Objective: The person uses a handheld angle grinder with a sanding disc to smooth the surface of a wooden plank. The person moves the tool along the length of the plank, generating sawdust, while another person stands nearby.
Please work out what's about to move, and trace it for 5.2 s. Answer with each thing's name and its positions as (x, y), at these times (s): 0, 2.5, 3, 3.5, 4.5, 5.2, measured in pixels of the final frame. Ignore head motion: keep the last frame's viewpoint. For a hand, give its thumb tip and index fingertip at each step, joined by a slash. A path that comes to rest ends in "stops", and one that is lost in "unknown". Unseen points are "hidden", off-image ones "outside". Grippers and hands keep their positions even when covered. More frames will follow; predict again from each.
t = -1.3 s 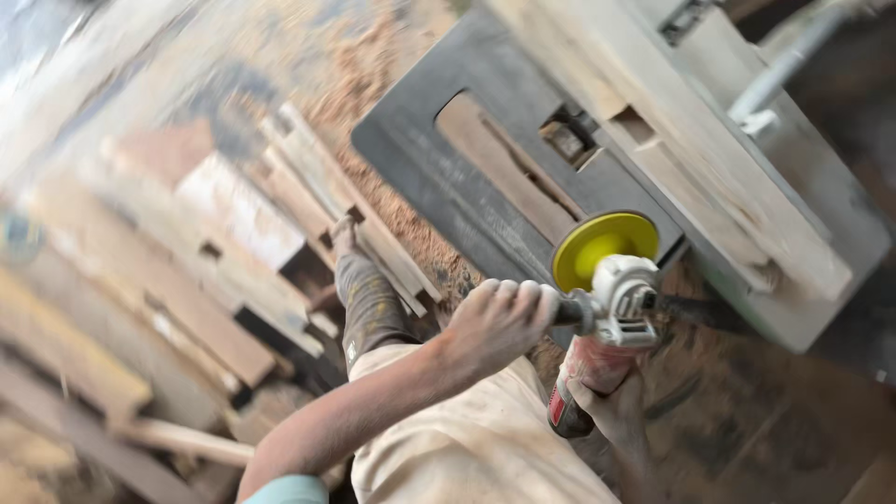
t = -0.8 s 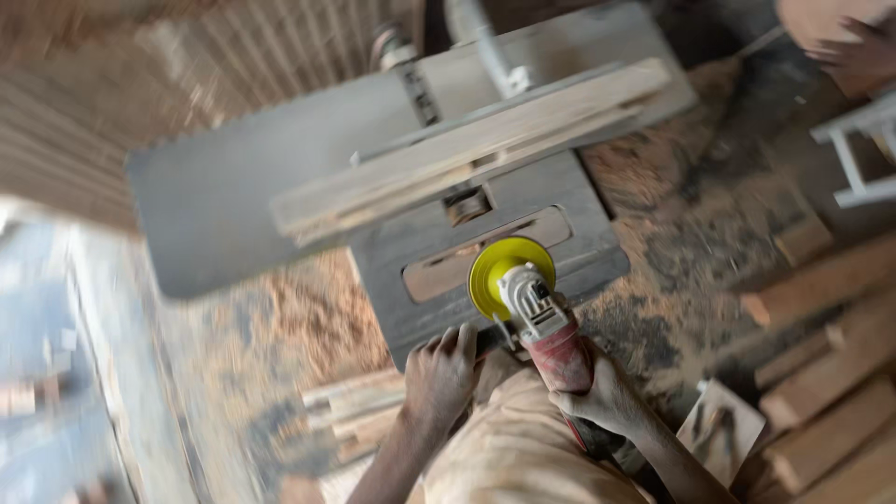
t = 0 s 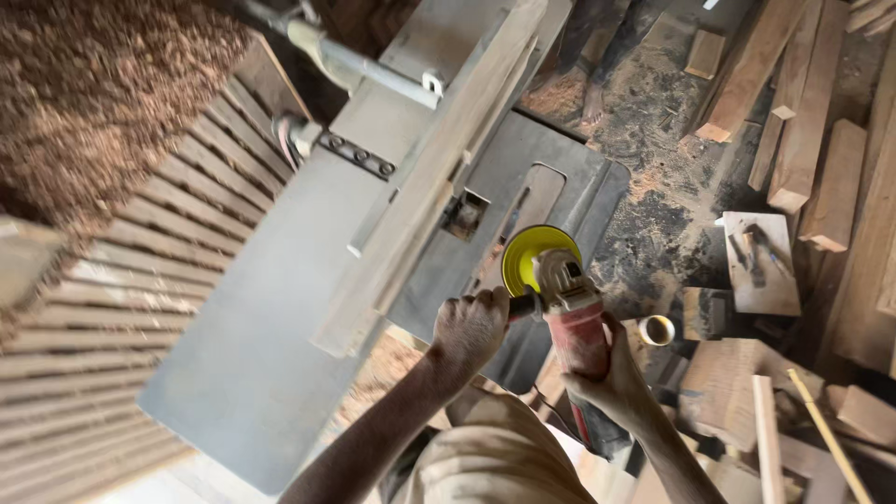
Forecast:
red angle grinder with yellow sanding disc: (573, 319) (680, 41) outside outside (580, 5) (558, 30)
left hand: (508, 314)/(490, 309) (558, 28)/(557, 7) (523, 19)/(522, 8) (525, 53)/(523, 42) (539, 57)/(537, 46) (529, 55)/(527, 43)
right hand: (567, 379)/(597, 315) (639, 34)/outside (547, 10)/outside (563, 12)/outside (576, 17)/outside (542, 43)/outside

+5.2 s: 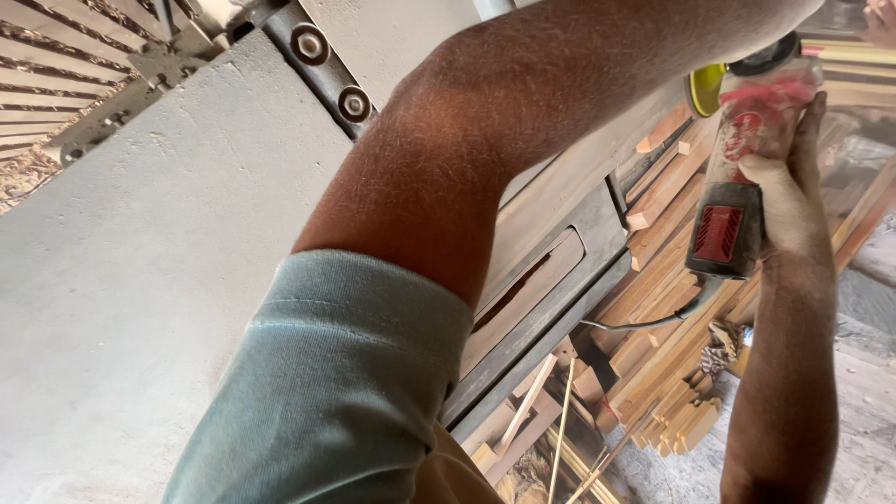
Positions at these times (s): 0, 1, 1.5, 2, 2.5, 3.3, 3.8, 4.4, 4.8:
red angle grinder with yellow sanding disc: (753, 133) (683, 213) (627, 270) (580, 317) (532, 372) (427, 492) outside outside outside
left hand: (674, 90)/(686, 67) (645, 130)/(660, 105) (573, 187)/(581, 163) (523, 250)/(528, 215) (478, 293)/(485, 264) (367, 418)/(372, 389) outside/(291, 492) outside outside
right hand: (743, 169)/(824, 107) (670, 262)/(748, 193) (611, 322)/(683, 251) (559, 374)/(625, 301) (509, 441)/(584, 371) outside/(483, 493) outside outside outside

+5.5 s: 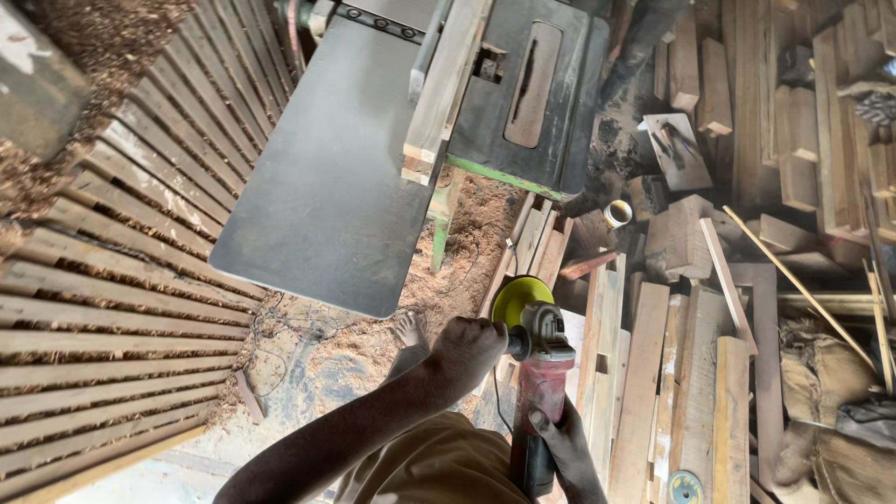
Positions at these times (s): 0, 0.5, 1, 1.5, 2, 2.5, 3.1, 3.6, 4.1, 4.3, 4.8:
red angle grinder with yellow sanding disc: (542, 375) (565, 257) (575, 86) outside outside outside outside outside outside outside outside
left hand: (485, 348)/(482, 344) (513, 234)/(504, 227) (516, 90)/(500, 87) outside outside outside outside outside outside outside outside
right hand: (533, 415)/(539, 385) (549, 294)/(561, 276) (568, 130)/(585, 100) (607, 3)/outside outside outside outside outside outside outside outside

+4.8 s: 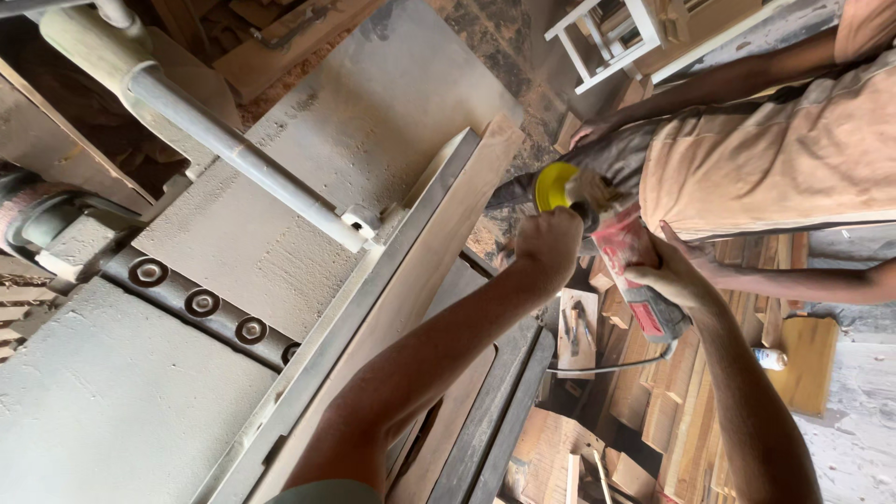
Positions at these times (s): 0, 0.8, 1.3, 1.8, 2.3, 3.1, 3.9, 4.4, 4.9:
red angle grinder with yellow sanding disc: (619, 241) (616, 255) (573, 187) (554, 196) (508, 295) (405, 491) outside outside outside
left hand: (560, 236)/(554, 230) (552, 261)/(542, 249) (501, 178)/(499, 155) (485, 174)/(478, 154) (438, 263)/(432, 250) (309, 471)/(307, 453) outside outside outside
right hand: (624, 274)/(620, 245) (626, 292)/(633, 239) (572, 226)/(569, 204) (553, 231)/(556, 207) (500, 337)/(501, 301) outside/(411, 492) outside outside outside

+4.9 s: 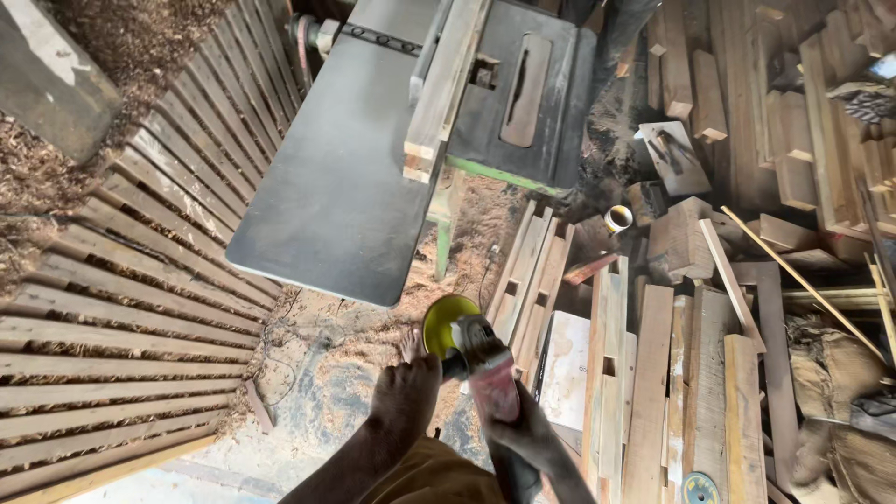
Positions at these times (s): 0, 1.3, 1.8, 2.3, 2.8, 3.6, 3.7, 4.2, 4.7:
red angle grinder with yellow sanding disc: (491, 384) (613, 239) (623, 93) outside outside outside outside (529, 48) (515, 132)
left hand: (426, 385)/(423, 368) (555, 240)/(547, 228) (569, 96)/(557, 92) outside outside (498, 5)/outside (496, 10)/(484, 0) (484, 64)/(477, 58) (465, 143)/(460, 145)
right hand: (485, 430)/(490, 385) (599, 273)/(613, 254) (613, 132)/(632, 108) outside outside outside (545, 5)/outside (538, 62)/(532, 35) (529, 156)/(524, 118)

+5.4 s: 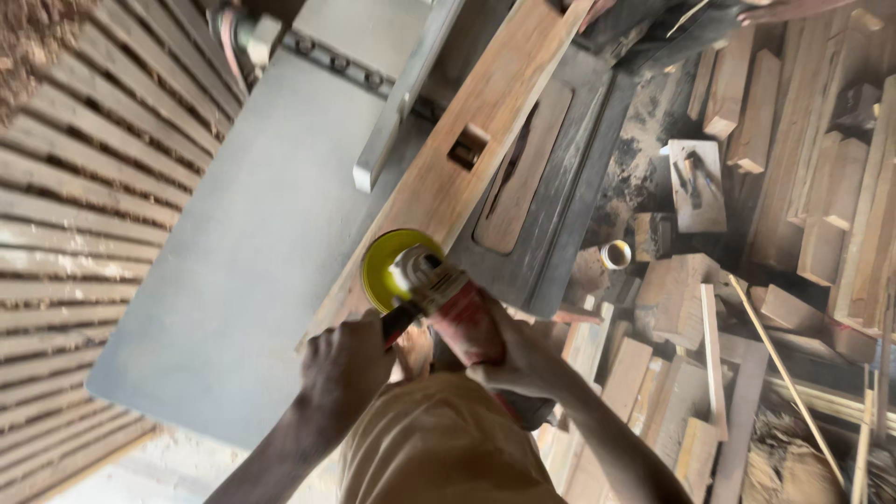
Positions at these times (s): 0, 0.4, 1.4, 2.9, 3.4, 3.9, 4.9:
red angle grinder with yellow sanding disc: (459, 315) (596, 119) (584, 63) (587, 332) (610, 305) (528, 352) (695, 41)
left hand: (390, 346)/(374, 338) (531, 120)/(517, 105) (511, 72)/(505, 53) (523, 337)/(512, 322) (547, 327)/(527, 308) (501, 417)/(489, 423) (631, 51)/(623, 50)
right hand: (475, 372)/(477, 287) (591, 169)/(617, 103) (583, 103)/(593, 59) (586, 381)/(611, 318) (611, 350)/(621, 282) (595, 393)/(553, 327) (705, 74)/(704, 33)

